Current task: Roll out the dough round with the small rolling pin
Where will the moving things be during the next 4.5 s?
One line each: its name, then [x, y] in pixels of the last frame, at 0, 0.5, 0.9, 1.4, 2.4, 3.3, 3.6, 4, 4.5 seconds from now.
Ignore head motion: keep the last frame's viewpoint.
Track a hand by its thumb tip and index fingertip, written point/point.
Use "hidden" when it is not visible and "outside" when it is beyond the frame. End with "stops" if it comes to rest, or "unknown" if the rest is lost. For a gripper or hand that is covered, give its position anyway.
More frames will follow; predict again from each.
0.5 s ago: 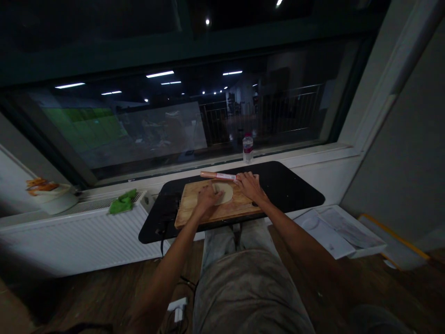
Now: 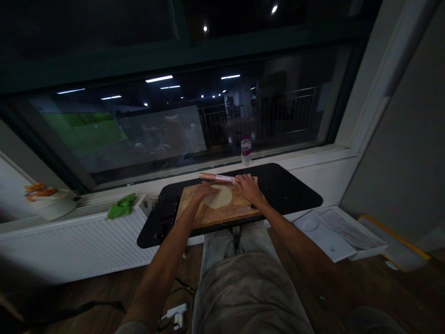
small wooden rolling pin with red and white label: [227, 178] [234, 172] [236, 172] [235, 173] [231, 175] [229, 181] stops
left hand: [218, 185]/[214, 182] [217, 181]/[215, 180] [224, 200]/[223, 191] [229, 208]/[220, 192] [227, 205]/[220, 193] [228, 202]/[224, 193] [226, 205]/[223, 195] [234, 199]/[218, 197] [225, 209]/[226, 198]
right hand: [234, 182]/[236, 179] [240, 177]/[242, 176] [242, 176]/[244, 176] [241, 177]/[243, 177] [238, 180]/[239, 179] [235, 183]/[235, 180] stops

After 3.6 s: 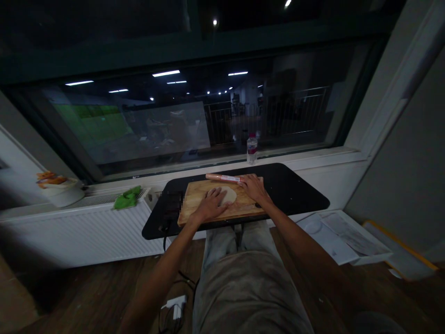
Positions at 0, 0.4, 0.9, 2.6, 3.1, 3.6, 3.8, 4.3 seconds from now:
small wooden rolling pin with red and white label: [234, 179] [233, 180] [231, 180] [228, 191] [229, 194] [229, 197] [231, 199] [233, 203]
left hand: [230, 202]/[227, 192] [238, 196]/[222, 194] [228, 206]/[230, 195] unknown
right hand: [240, 182]/[239, 178] [240, 181]/[239, 179] [238, 183]/[237, 180] [235, 183]/[232, 178] [237, 186]/[235, 183] [241, 190]/[239, 184] [243, 193]/[240, 184] [249, 203]/[245, 191]

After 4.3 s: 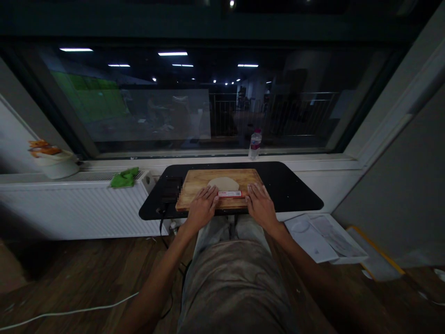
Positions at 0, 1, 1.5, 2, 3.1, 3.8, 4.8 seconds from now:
small wooden rolling pin with red and white label: [231, 194] [229, 181] [229, 185] [227, 186] [225, 184] [232, 169] [233, 170]
left hand: [216, 197]/[220, 189] [217, 180]/[219, 175] unknown
right hand: [247, 196]/[244, 184] [241, 174]/[242, 171] [241, 181]/[243, 179] [240, 183]/[243, 181] [235, 174]/[233, 173] [236, 173]/[235, 168] [238, 172]/[236, 169]

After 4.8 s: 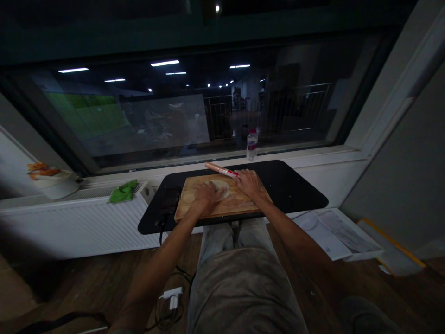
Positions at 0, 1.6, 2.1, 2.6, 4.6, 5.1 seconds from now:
small wooden rolling pin with red and white label: [232, 173] [224, 183] [223, 185] [224, 187] [223, 184] [221, 186]
right hand: [236, 176]/[234, 172] [233, 176]/[233, 172] [228, 178]/[228, 176] [228, 180]/[228, 177] [232, 176]/[233, 175] [229, 184]/[231, 187]

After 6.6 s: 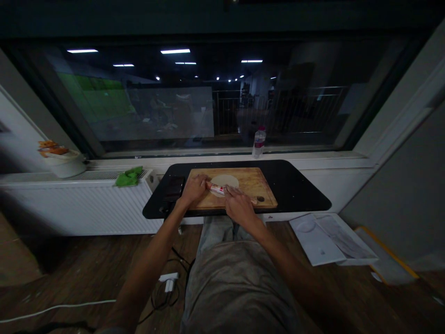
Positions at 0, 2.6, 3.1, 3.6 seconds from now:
small wooden rolling pin with red and white label: [217, 188] hidden [224, 179] [226, 181]

